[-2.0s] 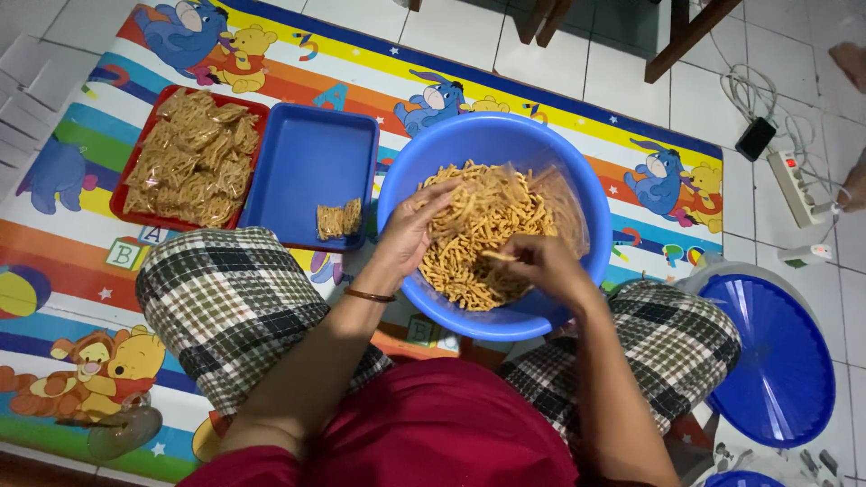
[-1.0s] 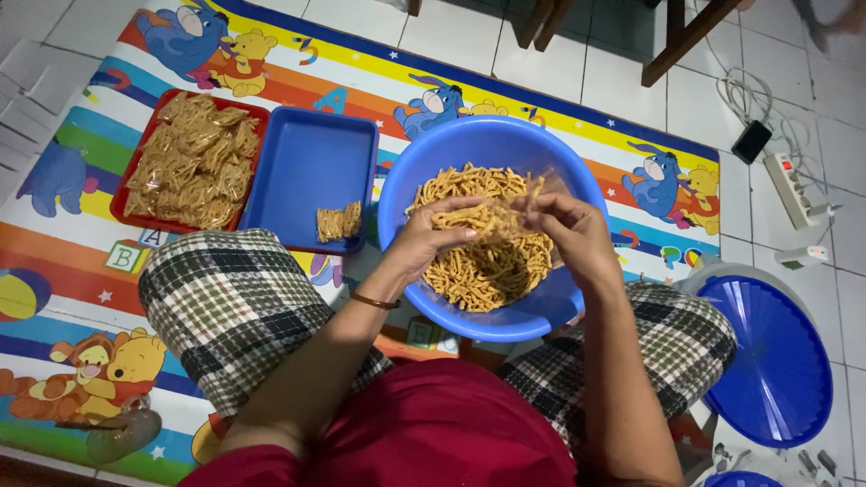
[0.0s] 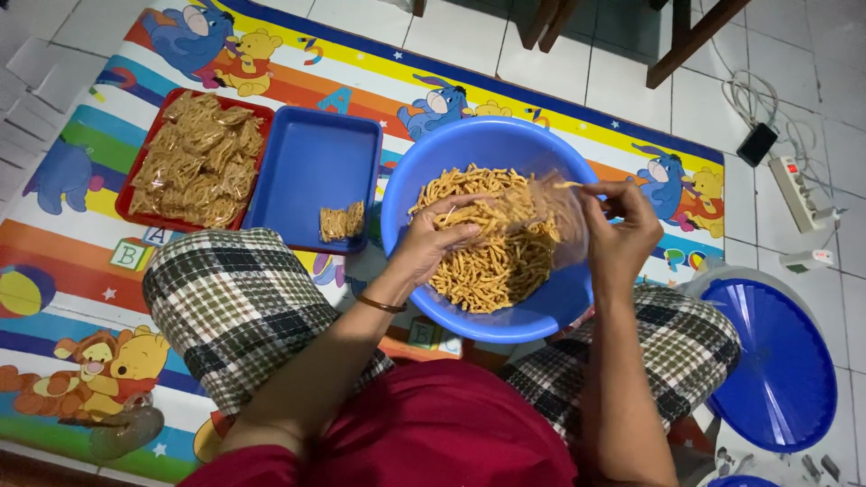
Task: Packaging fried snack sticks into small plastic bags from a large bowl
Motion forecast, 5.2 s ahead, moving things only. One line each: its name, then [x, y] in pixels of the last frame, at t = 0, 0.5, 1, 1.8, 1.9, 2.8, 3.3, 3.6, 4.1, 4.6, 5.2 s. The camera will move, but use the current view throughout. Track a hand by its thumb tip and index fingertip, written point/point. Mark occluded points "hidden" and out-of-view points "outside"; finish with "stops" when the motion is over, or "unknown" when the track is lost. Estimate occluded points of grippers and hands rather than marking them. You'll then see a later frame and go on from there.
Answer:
small clear plastic bag of snack sticks: [490, 214] [484, 218] [482, 220] [483, 216] [484, 215] [442, 192] [453, 193] [458, 202] [477, 214] stops
fried snack stick: [568, 185] [515, 199] [500, 207] hidden hidden hidden hidden hidden hidden hidden hidden
fried snack stick: hidden hidden hidden hidden hidden hidden hidden hidden [523, 195] [547, 195] hidden
left hand: [480, 232]/[478, 193] [482, 240]/[478, 199] [484, 240]/[481, 203] [480, 235]/[477, 197] [477, 233]/[473, 196] [442, 200]/[434, 169] [451, 207]/[442, 174] [464, 228]/[453, 178] [474, 242]/[470, 197] [476, 237]/[474, 195] [479, 242]/[477, 196]
right hand: [580, 190]/[586, 187] [549, 207]/[550, 195] [513, 209]/[532, 189] [506, 235]/[518, 225] [507, 231]/[525, 220] unknown

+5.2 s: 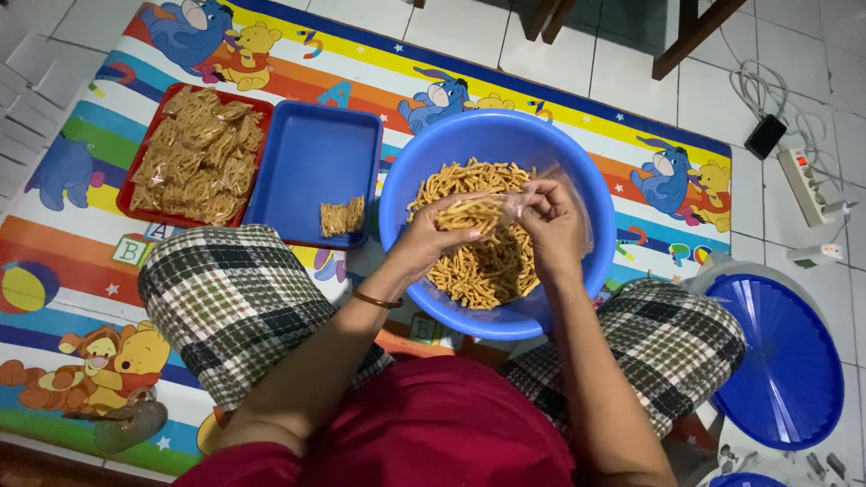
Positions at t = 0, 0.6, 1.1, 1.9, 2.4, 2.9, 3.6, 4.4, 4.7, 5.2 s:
small clear plastic bag of snack sticks: [476, 212] [455, 195] [476, 208] [474, 213] [465, 194] [466, 196] [471, 200] [478, 185] [475, 205] [459, 189]
left hand: [479, 238]/[478, 191] [449, 193]/[450, 169] [475, 236]/[473, 187] [475, 238]/[477, 190] [465, 219]/[460, 179] [464, 224]/[460, 184] [472, 226]/[468, 185] [430, 182]/[486, 218] [439, 187]/[468, 193] [435, 187]/[442, 173]
right hand: [505, 204]/[525, 186] [490, 244]/[489, 228] [565, 188]/[575, 184] [565, 182]/[510, 199] unknown

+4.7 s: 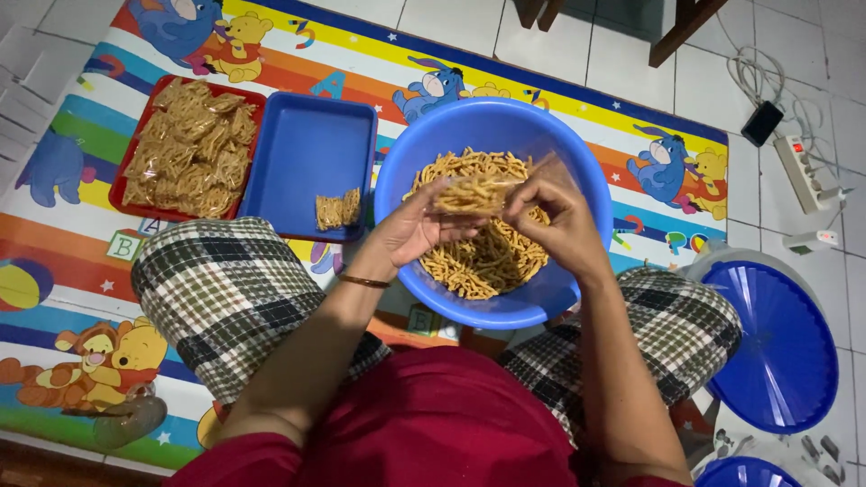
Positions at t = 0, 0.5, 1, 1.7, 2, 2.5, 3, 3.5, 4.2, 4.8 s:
small clear plastic bag of snack sticks: [474, 196] [458, 180] [463, 195] [474, 200] [475, 201] [466, 202] [466, 185] [415, 156] stops
left hand: [438, 178]/[467, 184] [434, 178]/[440, 164] [447, 190]/[451, 180] [470, 220]/[470, 180] [472, 219]/[474, 180] [470, 219]/[473, 185] [450, 200]/[447, 181] [420, 175]/[418, 142] [426, 169]/[412, 141] [427, 171]/[414, 144]
right hand: [506, 220]/[511, 210] [498, 224]/[501, 214] [516, 210]/[520, 199] [527, 187]/[535, 189] [516, 188]/[523, 179] [509, 200]/[501, 191] [529, 195]/[537, 192] [497, 214]/[500, 203] [433, 196]/[447, 168] [455, 224]/[456, 196]

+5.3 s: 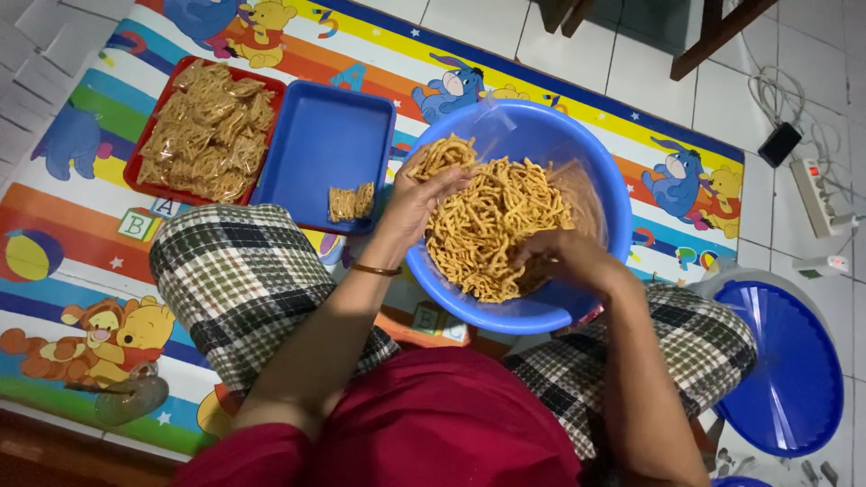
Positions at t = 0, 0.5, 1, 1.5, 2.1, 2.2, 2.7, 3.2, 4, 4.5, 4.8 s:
small clear plastic bag of snack sticks: [445, 157] [475, 178] [489, 189] [496, 210] [495, 207] [495, 208] [489, 213] [504, 194] [495, 191] [502, 204] [496, 204]
fried snack stick: hidden hidden hidden hidden hidden hidden hidden hidden [575, 187] [534, 191] [523, 190]
left hand: [453, 176]/[446, 151] [479, 195]/[470, 168] [486, 215]/[481, 169] [494, 242]/[501, 184] [491, 238]/[499, 188] [493, 238]/[502, 188] [449, 170]/[501, 183] [469, 194]/[482, 180] [480, 194]/[483, 167] [498, 214]/[504, 183] [500, 216]/[507, 185]
right hand: [532, 275]/[515, 268] [535, 219]/[530, 207] [562, 198]/[564, 188] [536, 200]/[547, 185] [530, 208]/[538, 188] [531, 205]/[544, 188] [519, 214]/[534, 168] [553, 196]/[565, 162] [583, 193]/[598, 185] [553, 193]/[564, 186] [539, 197]/[549, 192]

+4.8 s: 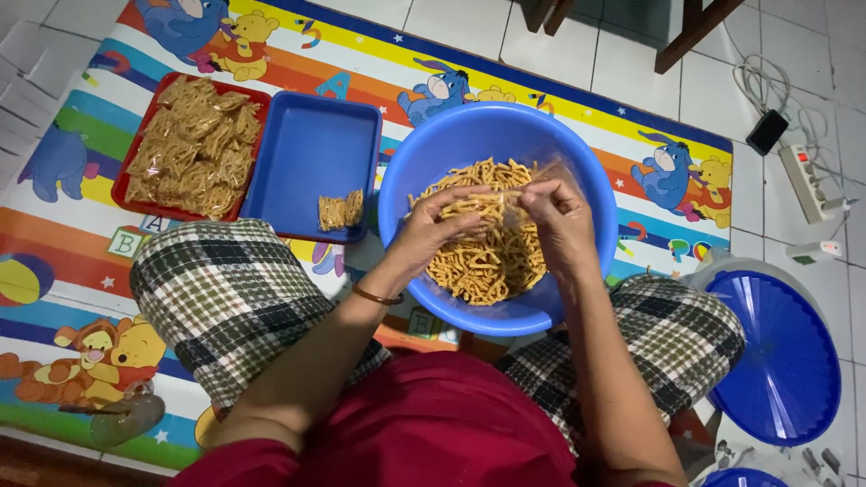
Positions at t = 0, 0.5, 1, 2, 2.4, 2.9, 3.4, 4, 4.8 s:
small clear plastic bag of snack sticks: [476, 208] [467, 209] [461, 208] [480, 239] [463, 209] [469, 215] [482, 232] [482, 242] [478, 244]
left hand: [480, 220]/[486, 189] [473, 216]/[471, 186] [472, 218]/[468, 190] [478, 258]/[486, 232] [466, 224]/[465, 194] [461, 202]/[471, 196] [483, 256]/[485, 223] [465, 212]/[479, 205] [484, 267]/[486, 228]
right hand: [520, 199]/[529, 194] [496, 200]/[508, 195] [518, 206]/[495, 199] [505, 213]/[500, 209] [511, 238]/[517, 220] [499, 236]/[501, 224] [549, 186]/[550, 175] [528, 208]/[527, 191] [497, 242]/[498, 233]

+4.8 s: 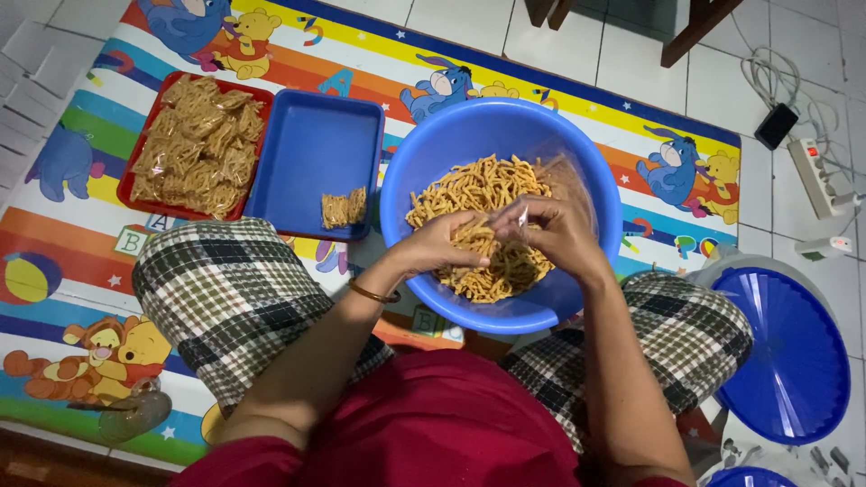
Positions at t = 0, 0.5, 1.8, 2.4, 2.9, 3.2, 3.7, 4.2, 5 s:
small clear plastic bag of snack sticks: [480, 241] [470, 241] [482, 228] [457, 192] [420, 162] [415, 160] [404, 153] [406, 160] [487, 231]
left hand: [486, 264]/[489, 225] [467, 213]/[488, 219] [481, 253]/[486, 216] [467, 222]/[461, 193] [441, 178]/[432, 153] [437, 175]/[428, 148] [423, 167]/[411, 138] [427, 175]/[417, 150] [489, 256]/[492, 218]
right hand: [499, 239]/[500, 230] [504, 233]/[506, 226] [515, 192]/[520, 181] [546, 203]/[543, 197] [534, 234]/[531, 229] [532, 229]/[529, 225] [451, 217]/[454, 212] [467, 198]/[461, 197] [534, 199]/[531, 195]

